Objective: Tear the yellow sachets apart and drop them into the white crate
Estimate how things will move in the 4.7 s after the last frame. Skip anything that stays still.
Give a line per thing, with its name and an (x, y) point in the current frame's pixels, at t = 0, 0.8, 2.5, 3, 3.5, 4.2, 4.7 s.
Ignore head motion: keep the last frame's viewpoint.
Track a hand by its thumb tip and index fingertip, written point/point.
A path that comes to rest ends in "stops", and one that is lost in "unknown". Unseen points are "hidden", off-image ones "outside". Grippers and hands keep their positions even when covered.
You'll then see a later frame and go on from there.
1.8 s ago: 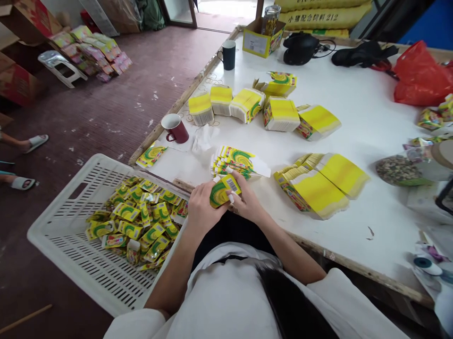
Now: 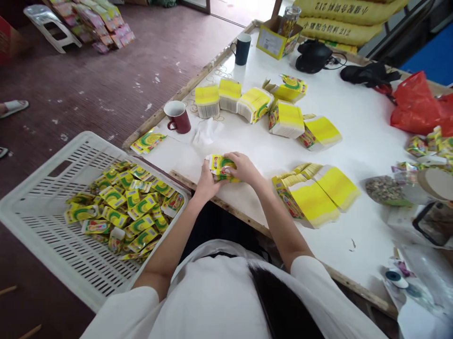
yellow-green packet: hidden (229, 165) (208, 184) (227, 184) (235, 189) stops
right hand: (228, 168)/(224, 157) (245, 176)/(243, 171) (223, 201)/(228, 190) (250, 185)/(243, 187) (245, 181)/(242, 166) (245, 190)/(239, 174) (233, 199)/(240, 177)

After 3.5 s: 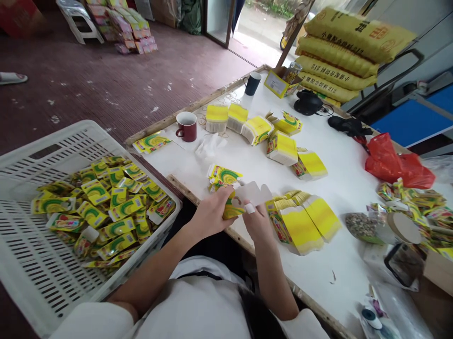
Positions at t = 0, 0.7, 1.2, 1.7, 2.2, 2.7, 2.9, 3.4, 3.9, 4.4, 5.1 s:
yellow-green packet: hidden hidden hidden (227, 177) (215, 188) (215, 193) (223, 195) (226, 202) (227, 202) (221, 200) (140, 193)
left hand: (236, 215)/(236, 191) (227, 209)/(229, 188) (230, 214)/(229, 192) (202, 194)/(197, 183) (198, 192)/(208, 183) (208, 194)/(218, 188) (213, 189)/(214, 186) (229, 211)/(225, 187) (225, 212)/(228, 191) (220, 210)/(220, 189) (174, 204)/(187, 196)
right hand: (244, 197)/(242, 182) (242, 205)/(238, 189) (230, 212)/(239, 192) (238, 188)/(238, 185) (229, 202)/(233, 196) (222, 203)/(227, 198) (241, 199)/(238, 197) (243, 200)/(251, 180) (228, 207)/(227, 187) (232, 205)/(224, 196) (235, 186)/(237, 180)

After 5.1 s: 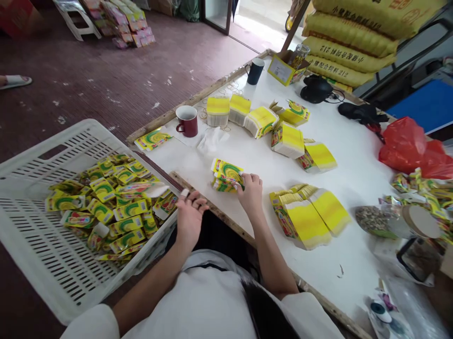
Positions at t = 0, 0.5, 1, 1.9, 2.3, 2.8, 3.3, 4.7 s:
yellow-green packet: (229, 172) (216, 188) (224, 197) (233, 204) (232, 204) (228, 200) (224, 197) hidden
left hand: (177, 201)/(190, 192) (202, 196)/(212, 183) (220, 193)/(219, 190) (232, 214)/(235, 189) (230, 213)/(234, 193) (223, 211)/(226, 191) (224, 209)/(213, 187) (218, 193)/(220, 191)
right hand: (239, 181)/(242, 175) (224, 201)/(235, 193) (237, 200)/(235, 197) (237, 200)/(232, 188) (238, 199)/(232, 187) (236, 208)/(231, 196) (234, 210)/(242, 180) (214, 223)/(224, 208)

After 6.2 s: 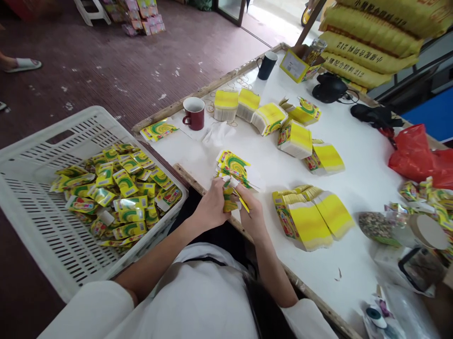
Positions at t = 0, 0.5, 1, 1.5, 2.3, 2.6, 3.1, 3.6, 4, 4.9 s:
yellow-green packet: (232, 198) (230, 197) (155, 190) hidden hidden hidden hidden hidden hidden hidden
yellow-green packet: hidden hidden hidden (232, 169) (214, 192) (210, 188) (219, 202) (232, 199) (230, 198) (186, 184)
left hand: (227, 208)/(230, 182) (231, 208)/(226, 180) (143, 203)/(179, 181) (224, 191)/(223, 191) (220, 187)/(231, 189) (217, 185)/(215, 186) (221, 221)/(219, 171) (230, 208)/(227, 191) (231, 208)/(233, 185) (204, 197)/(199, 180)
right hand: (236, 198)/(231, 184) (239, 204)/(228, 197) (240, 179)/(244, 170) (243, 181)/(243, 169) (222, 213)/(232, 195) (213, 211)/(223, 197) (246, 200)/(234, 204) (237, 192)/(233, 181) (228, 202)/(226, 184) (235, 195)/(246, 175)

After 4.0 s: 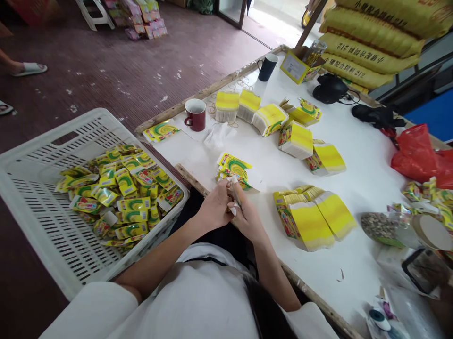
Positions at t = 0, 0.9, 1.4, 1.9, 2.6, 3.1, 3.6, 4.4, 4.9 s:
yellow-green packet: (231, 198) (187, 183) hidden hidden hidden hidden hidden hidden hidden
yellow-green packet: hidden hidden (234, 168) (211, 195) (219, 196) (212, 185) (226, 195) (230, 197) (226, 197)
left hand: (232, 208)/(234, 185) (205, 196)/(200, 180) (213, 189)/(211, 186) (201, 184)/(220, 184) (218, 193)/(231, 180) (200, 183)/(220, 183) (221, 200)/(216, 165) (234, 209)/(240, 186) (226, 208)/(225, 187)
right hand: (229, 201)/(226, 184) (236, 195)/(246, 175) (240, 177)/(244, 174) (223, 210)/(237, 208) (231, 205)/(242, 207) (214, 210)/(227, 195) (247, 195)/(236, 196) (229, 205)/(228, 182) (234, 206)/(229, 199)

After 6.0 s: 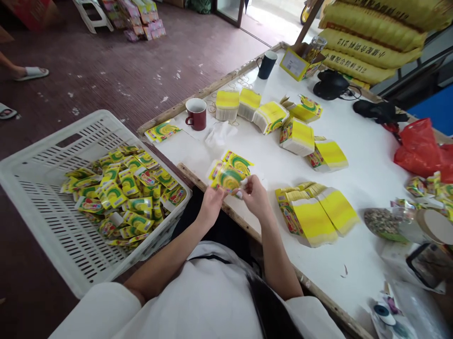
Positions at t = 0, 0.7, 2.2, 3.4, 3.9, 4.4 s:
yellow-green packet: (226, 179) (225, 192) (242, 204) (231, 193) hidden hidden
yellow-green packet: hidden hidden hidden hidden (239, 165) (214, 189)
left hand: (223, 187)/(227, 182) (222, 196)/(230, 183) (238, 214)/(243, 193) (232, 206)/(222, 184) (221, 192)/(215, 186) (215, 181)/(222, 187)
right hand: (236, 189)/(243, 185) (231, 197)/(242, 200) (243, 194)/(235, 182) (238, 202)/(250, 177) (245, 178)/(248, 174) (217, 217)/(230, 202)

